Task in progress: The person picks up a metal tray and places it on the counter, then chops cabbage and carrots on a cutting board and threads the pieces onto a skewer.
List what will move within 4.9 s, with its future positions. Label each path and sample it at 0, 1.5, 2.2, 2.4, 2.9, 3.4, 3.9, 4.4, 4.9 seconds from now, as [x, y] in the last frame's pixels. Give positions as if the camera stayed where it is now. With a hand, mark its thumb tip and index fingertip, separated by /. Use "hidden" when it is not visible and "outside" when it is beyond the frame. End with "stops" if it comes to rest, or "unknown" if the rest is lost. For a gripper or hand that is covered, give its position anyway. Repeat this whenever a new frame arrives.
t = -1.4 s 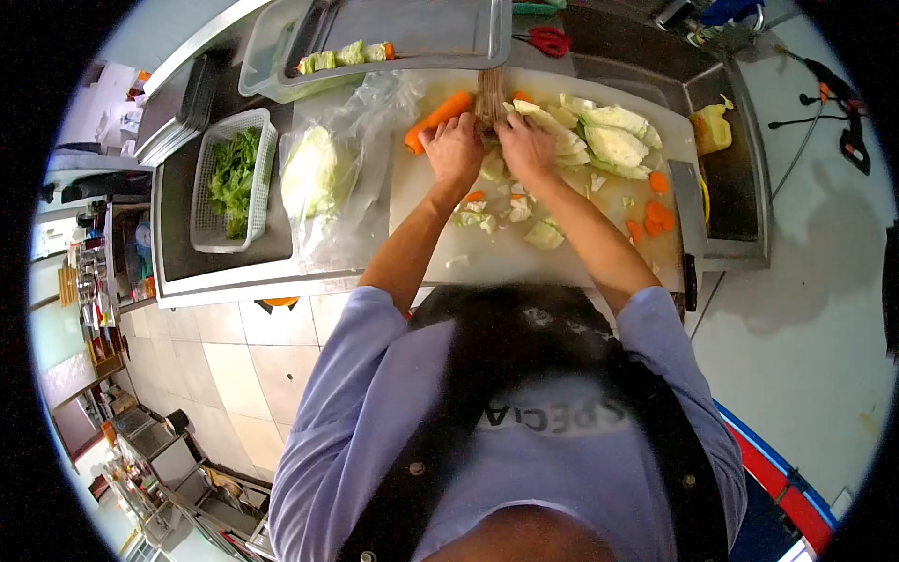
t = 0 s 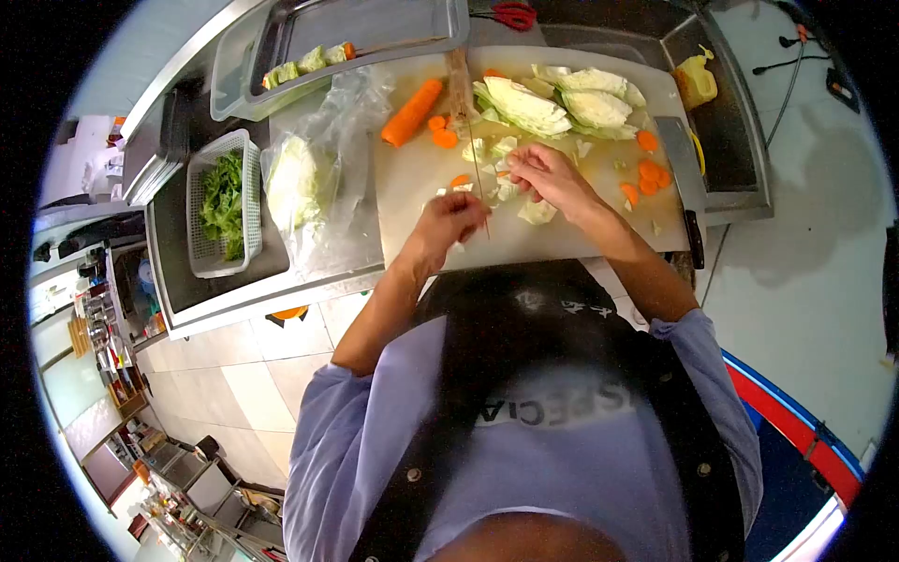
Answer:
wooden skewer: [478, 176] hidden hidden hidden hidden hidden hidden [603, 179] [609, 183]
black-handled cleaver: [681, 171] [693, 170] [694, 167] [705, 165] [688, 161] [685, 163] [695, 168] stops
round carrot slice: [445, 138] [445, 138] [445, 138] [445, 138] [445, 138] [445, 138] [442, 140] [521, 153] [530, 156]
left hand: [483, 209]/[484, 213] [652, 184]/[652, 159] [629, 209]/[631, 188] [633, 201]/[632, 185] [617, 185]/[619, 172] [443, 139]/[427, 131] [443, 146]/[427, 140] [520, 165]/[514, 162] [530, 168]/[522, 157]
right hand: [507, 162]/[508, 164] [688, 223]/[700, 201] [695, 221]/[706, 194] [709, 221]/[720, 193] [685, 211]/[699, 188] [697, 207]/[703, 193] [677, 197]/[672, 174] [648, 209]/[622, 179] [655, 212]/[634, 180]

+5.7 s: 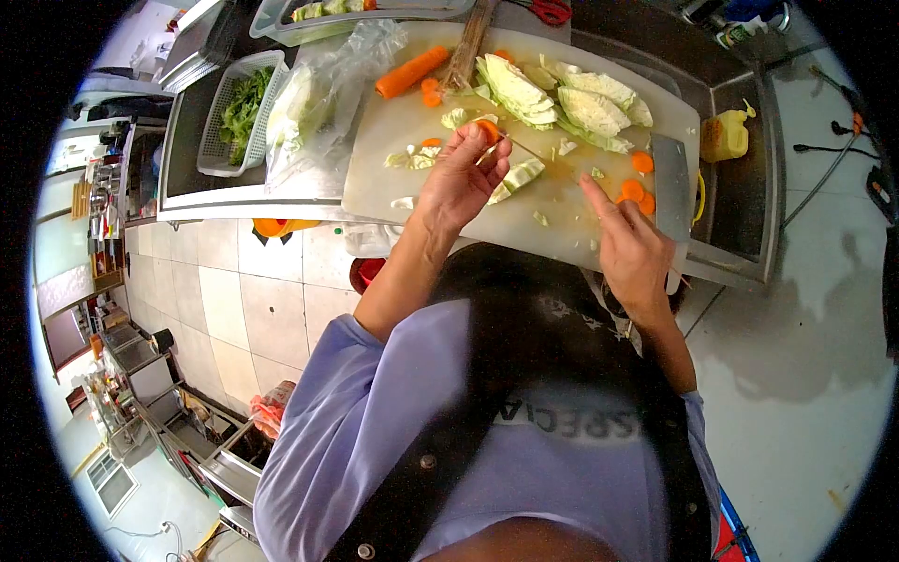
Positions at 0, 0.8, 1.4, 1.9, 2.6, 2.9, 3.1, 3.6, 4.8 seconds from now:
wooden skewer: [565, 173] [572, 174] [567, 172] [564, 180] [560, 204] [559, 210] [533, 182] [581, 194] [602, 127]
round carrot slice: [486, 132] [498, 125] [490, 121] [490, 127] [510, 152] [510, 159] [555, 206] [598, 227] [614, 148]
pale green cabbage chunk: [499, 191] [499, 191] [499, 191] [499, 191] [499, 191] [499, 191] [499, 191] [490, 186] [583, 191]
left hand: [474, 132]/[486, 120] [491, 132]/[484, 130] [485, 129]/[478, 126] [486, 137]/[475, 131] [500, 163]/[496, 154] [499, 169]/[494, 164] [541, 216]/[544, 204] [488, 195]/[470, 177] [563, 166]/[601, 199]
right hand: [610, 222]/[590, 178] [609, 219]/[586, 174] [605, 220]/[580, 169] [587, 210]/[577, 191] [579, 228]/[575, 229] [574, 236]/[573, 233] [560, 221]/[556, 221] [600, 236]/[590, 242] [604, 209]/[601, 161]

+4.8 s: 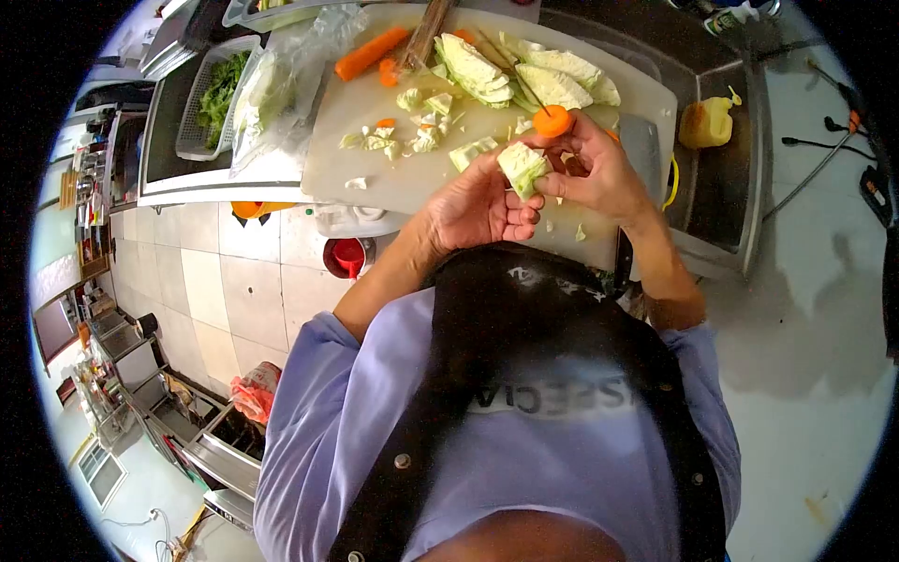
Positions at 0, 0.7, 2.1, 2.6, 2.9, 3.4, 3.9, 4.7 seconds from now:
wooden skewer: [537, 98] [553, 123] [544, 181] [539, 179] [516, 158] [503, 158] [477, 167] [549, 153]
round carrot slice: [552, 121] [570, 141] [570, 203] [563, 194] [550, 187] [534, 184] [538, 203] [592, 190]
pale green cabbage chunk: [523, 167] [513, 156] [497, 145] [487, 146] [531, 168] [513, 165] [525, 194] [573, 179]
left hand: [498, 142]/[541, 176] [510, 165]/[503, 143] [495, 163]/[470, 129] [490, 168]/[467, 133] [522, 192]/[508, 154] [479, 142]/[514, 123] [508, 160]/[543, 178] [472, 165]/[450, 147]
right hand: [538, 185]/[536, 134] [573, 162]/[579, 150] [583, 212]/[585, 209] [574, 201]/[581, 197] [558, 195]/[560, 196] [549, 201]/[541, 206] [547, 211]/[545, 206] [595, 197]/[595, 204]

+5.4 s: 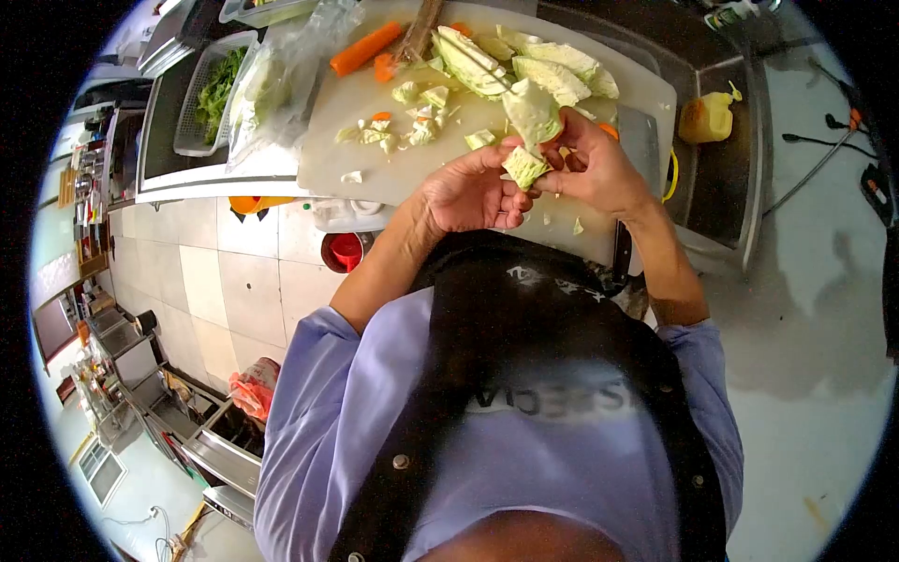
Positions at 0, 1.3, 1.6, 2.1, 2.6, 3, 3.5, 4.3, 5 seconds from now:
wooden skewer: [506, 84] [540, 147] [535, 151] [528, 158] [528, 147] [500, 147] [561, 149] [537, 91] [545, 63]
round carrot slice: [553, 129] [602, 182] [599, 186] [582, 192] [563, 168] [552, 192] [599, 192] [572, 139] [582, 117]
pale green cabbage chunk: [532, 111] [577, 171] [574, 175] [557, 179] [548, 159] [535, 179] [587, 177] [561, 120] [568, 95]
pale green cabbage chunk: [524, 167] [467, 113] [461, 112] [469, 124] [515, 135] [504, 158] [564, 152] [538, 88] [542, 67]
small green cabbage chunk: [479, 139] [479, 139] [479, 139] hidden hidden hidden [482, 139] [545, 170] [524, 140]
left hand: [499, 143]/[534, 169] [462, 124]/[450, 110] [463, 130]/[440, 113] [468, 140]/[450, 115] [502, 151]/[491, 129] [480, 134]/[515, 124] [472, 131]/[458, 123] [525, 155]/[536, 165] [514, 149]/[513, 140]
right hand: [535, 179]/[537, 133] [608, 197]/[616, 190] [613, 203]/[616, 200] [589, 207]/[596, 204] [567, 180]/[577, 183] [551, 195]/[557, 205] [600, 195]/[593, 205] [562, 171]/[561, 147] [565, 142]/[573, 135]

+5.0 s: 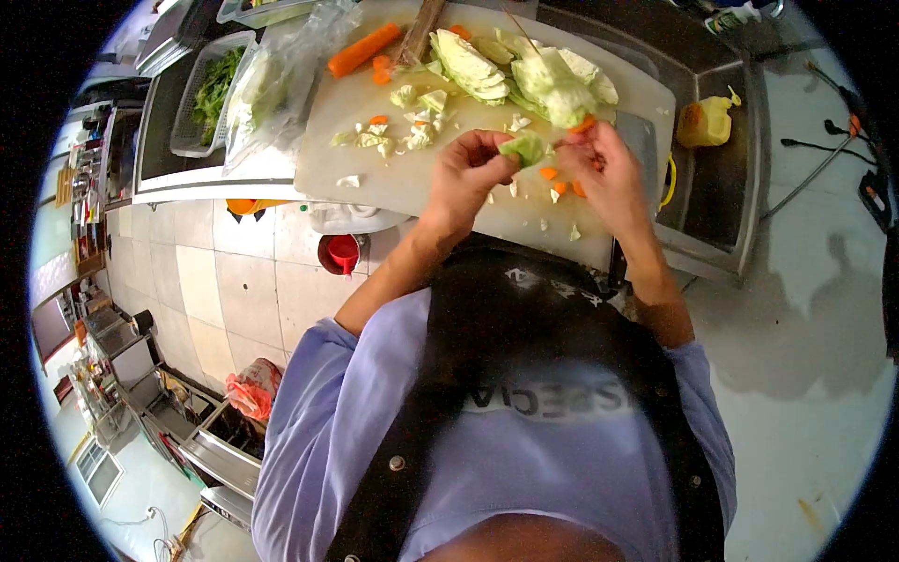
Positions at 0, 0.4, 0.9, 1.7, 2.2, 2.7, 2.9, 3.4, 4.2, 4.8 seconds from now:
wooden skewer: [545, 70] [538, 158] [535, 158] [534, 163] [528, 164] [523, 157] [520, 152] [510, 155] [540, 155] [539, 133]
round carrot slice: [582, 125] [602, 192] [602, 194] [592, 205] [584, 202] [579, 203] [580, 196] [557, 192] [576, 198] [573, 180]
pale green cabbage chunk: [567, 103] [581, 184] [581, 185] [573, 193] [564, 190] [560, 188] [560, 184] [540, 182] [564, 185] [562, 165]
pale green cabbage chunk: [542, 74] [548, 166] [548, 167] [543, 171] [537, 169] [534, 163] [532, 161] [514, 159] [544, 161] [542, 137]
small green cabbage chunk: [523, 148] [479, 120] [473, 120] [480, 129] [476, 130] [502, 138] [499, 134] [491, 138] [529, 137] [527, 110]
left hand: [513, 157]/[511, 148] [470, 128]/[467, 119] [470, 132]/[459, 121] [480, 146]/[464, 123] [474, 147]/[459, 125] [494, 159]/[483, 127] [476, 134]/[475, 117] [464, 133]/[479, 127] [402, 96]/[389, 97] [396, 95]/[385, 92]
right hand: [564, 150]/[572, 143] [608, 208]/[616, 207] [610, 206]/[618, 204] [595, 211]/[606, 214] [589, 211]/[595, 210] [580, 203]/[577, 215] [582, 199]/[581, 212] [560, 196]/[555, 210] [577, 200]/[571, 213] [575, 182]/[567, 191]

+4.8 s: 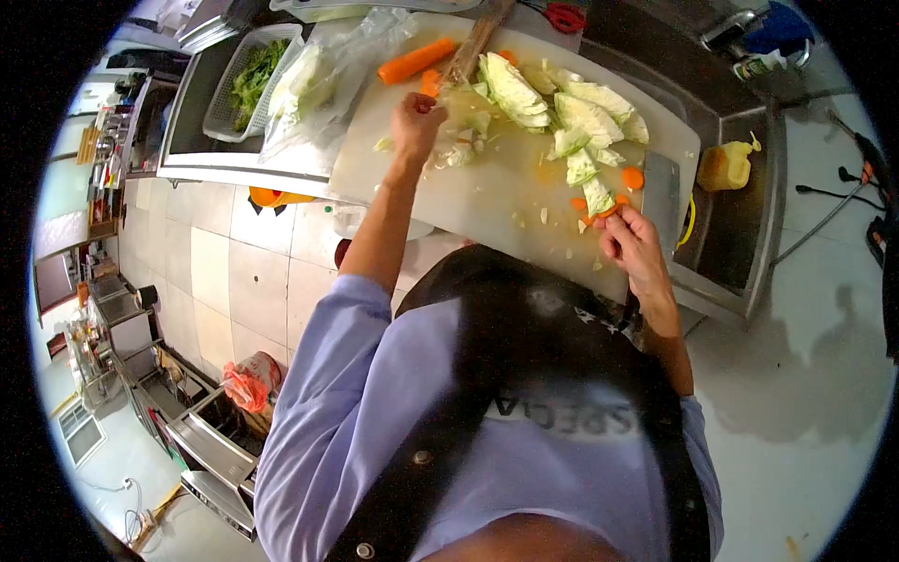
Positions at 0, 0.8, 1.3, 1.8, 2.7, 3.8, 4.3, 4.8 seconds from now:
wooden skewer: [579, 164] [592, 86] [571, 93] [572, 180] [571, 184] [553, 190] [549, 195] [625, 196]
round carrot slice: [605, 212] [614, 143] [604, 151] [628, 224] [619, 229] [603, 234] [591, 244] [645, 255]
pale green cabbage chunk: [597, 197] [602, 120] [595, 129] [612, 212] [604, 216] [587, 221] [578, 229] [641, 234]
pale green cabbage chunk: [582, 169] [592, 87] [575, 96] [584, 193] [579, 193] [564, 200] [560, 209] [631, 206]
small green cabbage chunk: [570, 142] [589, 55] [556, 64] [559, 169] [556, 169] [541, 180] [544, 185] [624, 182]
small pale cabbage leaf piece: [440, 112] [577, 175] [571, 172] [511, 134] [523, 141] [530, 158] [536, 167] [621, 161]
left hand: [444, 110]/[432, 105] [562, 177]/[568, 174] [563, 179]/[562, 174] [505, 137]/[498, 134] [519, 153]/[508, 141] [511, 145]/[538, 132] [520, 152]/[546, 144] [443, 100]/[442, 92]
right hand: [608, 214]/[599, 222] [582, 171]/[597, 153] [572, 175]/[588, 159] [631, 236]/[638, 236] [622, 240]/[632, 242] [605, 236]/[605, 254] [592, 245]/[588, 258] [650, 253]/[637, 260]

